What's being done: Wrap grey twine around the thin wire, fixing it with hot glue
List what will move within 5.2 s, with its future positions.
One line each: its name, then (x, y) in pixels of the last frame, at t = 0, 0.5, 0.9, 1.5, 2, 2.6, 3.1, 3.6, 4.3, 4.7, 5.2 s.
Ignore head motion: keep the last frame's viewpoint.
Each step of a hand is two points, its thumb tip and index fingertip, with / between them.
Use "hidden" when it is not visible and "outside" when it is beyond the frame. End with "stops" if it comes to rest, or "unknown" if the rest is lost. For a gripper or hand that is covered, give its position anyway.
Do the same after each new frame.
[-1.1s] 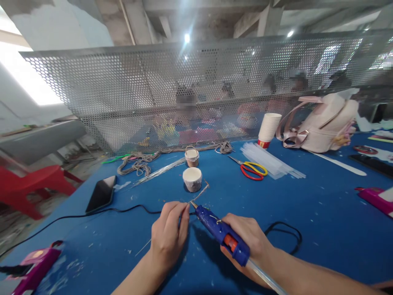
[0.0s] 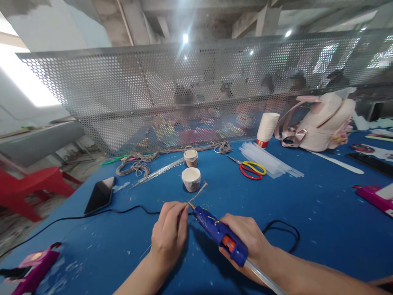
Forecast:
blue hot glue gun: (220, 234) (222, 233) (222, 232) (231, 231) (229, 184) (226, 184) stops
thin wire wrapped with grey twine: (187, 204) (188, 204) (187, 203) (185, 201) (179, 197) (181, 199) (187, 203) (192, 208) (194, 210) (190, 210) (188, 209)
left hand: (184, 210)/(189, 207) (184, 210)/(189, 207) (184, 210)/(189, 207) (182, 208)/(187, 207) (177, 203)/(179, 205) (179, 204)/(181, 207) (185, 206)/(186, 210) (193, 207)/(191, 213) (192, 207)/(192, 214) (189, 206)/(189, 213) (186, 205)/(185, 211)
right hand: (225, 241)/(222, 237) (226, 238)/(223, 236) (225, 238)/(222, 236) (227, 238)/(226, 231) (228, 196)/(224, 193) (229, 191)/(229, 190) (207, 224)/(206, 230) (184, 221)/(188, 224) (184, 228)/(194, 225) stops

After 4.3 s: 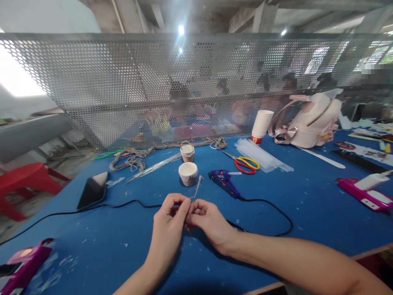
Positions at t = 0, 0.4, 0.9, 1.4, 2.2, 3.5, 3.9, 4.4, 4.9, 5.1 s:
thin wire wrapped with grey twine: (191, 202) (187, 202) (185, 201) (187, 200) (188, 202) (190, 197) (187, 196) stops
left hand: (189, 199)/(189, 206) (187, 198)/(187, 205) (183, 197)/(183, 203) (186, 202)/(189, 206) (186, 210)/(195, 208) (187, 208)/(186, 211) (184, 204)/(178, 210) (185, 200)/(180, 206) (188, 200)/(183, 203) (189, 200)/(182, 203)
right hand: (182, 219)/(191, 216) (179, 220)/(188, 216) (180, 220)/(188, 218) (180, 221)/(187, 220) (187, 217)/(187, 216) (200, 195)/(201, 201) (199, 197)/(200, 204) (198, 199)/(199, 205) stops

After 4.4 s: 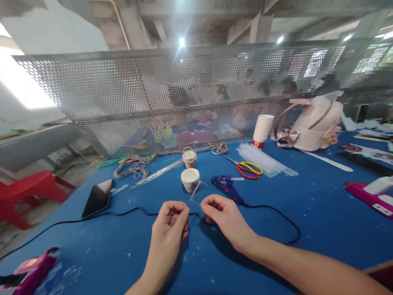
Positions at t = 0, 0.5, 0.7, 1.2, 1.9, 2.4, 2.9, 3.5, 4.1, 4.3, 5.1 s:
thin wire wrapped with grey twine: (190, 203) (189, 205) (189, 205) (189, 206) (191, 206) (190, 205) (192, 205) (194, 208) (195, 212) (197, 210) (191, 207)
left hand: (188, 207)/(183, 213) (191, 207)/(186, 210) (192, 207)/(185, 210) (193, 207)/(188, 217) (193, 207)/(190, 216) (192, 206)/(191, 215) (193, 205)/(193, 217) (194, 210)/(194, 213) (193, 212)/(193, 222) (195, 211)/(194, 221) (191, 206)/(191, 217)
right hand: (201, 206)/(202, 212) (200, 207)/(201, 213) (201, 207)/(201, 213) (200, 207)/(201, 213) (199, 207)/(200, 213) (200, 207)/(201, 213) (199, 210)/(200, 216) (199, 215)/(198, 218) (200, 231)/(188, 225) (195, 237)/(187, 232) (236, 194)/(239, 193)

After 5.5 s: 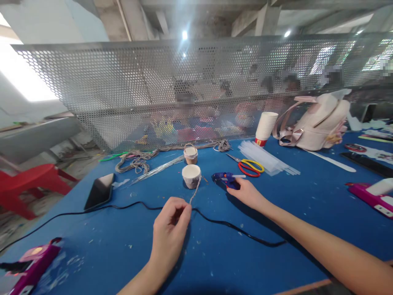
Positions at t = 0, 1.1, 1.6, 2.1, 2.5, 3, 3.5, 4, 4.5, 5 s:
blue hot glue gun: (227, 181) (245, 197) (238, 183) (239, 187) (238, 188) (236, 191) (232, 175) (224, 175) (222, 178) (221, 179)
thin wire wrapped with grey twine: (190, 203) (192, 200) (209, 208) (212, 210) (213, 216) (217, 220) (194, 209) (187, 206) (187, 208) (188, 210)
left hand: (189, 206)/(190, 215) (192, 205)/(194, 209) (205, 216)/(208, 214) (205, 213)/(207, 211) (208, 208)/(207, 209) (225, 214)/(221, 219) (198, 198)/(193, 203) (187, 195)/(185, 194) (189, 203)/(186, 196) (188, 202)/(182, 200)
right hand: (228, 188)/(226, 185) (231, 202)/(230, 202) (223, 194)/(225, 196) (224, 196)/(225, 196) (224, 199)/(225, 195) (224, 201)/(222, 200) (225, 182)/(226, 184) (220, 180)/(223, 184) (222, 182)/(224, 181) (235, 197)/(238, 197)

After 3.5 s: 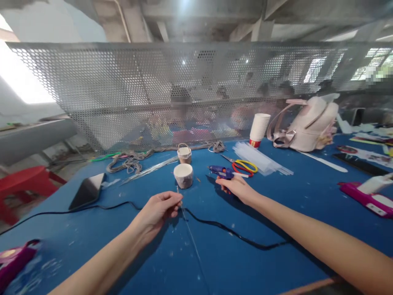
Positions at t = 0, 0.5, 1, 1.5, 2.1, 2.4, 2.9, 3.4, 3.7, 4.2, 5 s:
blue hot glue gun: (223, 174) (216, 174) (214, 177) stops
thin wire wrapped with grey twine: (182, 207) (176, 205) (175, 207) (176, 209) (177, 198) (175, 198) (175, 200) (171, 203) (171, 200) (168, 205) (167, 209)
small paper cup basket with twine handle: (184, 155) (184, 155) (184, 155) (184, 155) (184, 155) (184, 155) (184, 155) (184, 155) (184, 155) (176, 158) (148, 188)
left hand: (187, 196)/(182, 202) (177, 194)/(175, 193) (177, 201)/(175, 195) (176, 200)/(171, 198) (160, 189)/(163, 193) (165, 192)/(167, 198) (167, 196)/(174, 198) (169, 199)/(174, 200) (163, 193)/(165, 195) (163, 195)/(165, 203) (165, 199)/(165, 207)
right hand: (217, 182)/(218, 183) (212, 180)/(216, 184) (214, 182)/(218, 181) (225, 196)/(229, 195) (179, 205)/(187, 207) (178, 203)/(184, 205) (177, 202)/(178, 209) (171, 207)/(175, 215) (180, 152)/(180, 156) (173, 149)/(176, 150) (151, 181)/(151, 183)

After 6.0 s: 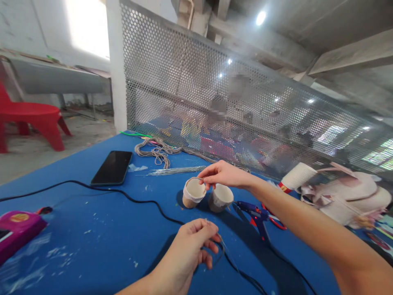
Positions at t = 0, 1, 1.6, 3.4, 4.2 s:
thin wire wrapped with grey twine: (221, 242) (221, 238) (221, 237) (221, 227) (230, 250)
small paper cup basket with twine handle: (194, 193) (194, 191) (199, 180) (209, 182) (209, 182)
left hand: (220, 228)/(216, 236) (221, 224)/(215, 235) (218, 221)/(215, 230) (216, 217)/(214, 213) (228, 234)/(224, 227)
right hand: (204, 183)/(197, 183) (206, 187)/(205, 188) (211, 177)/(207, 178) (296, 271)/(283, 251) (235, 253)/(231, 258)

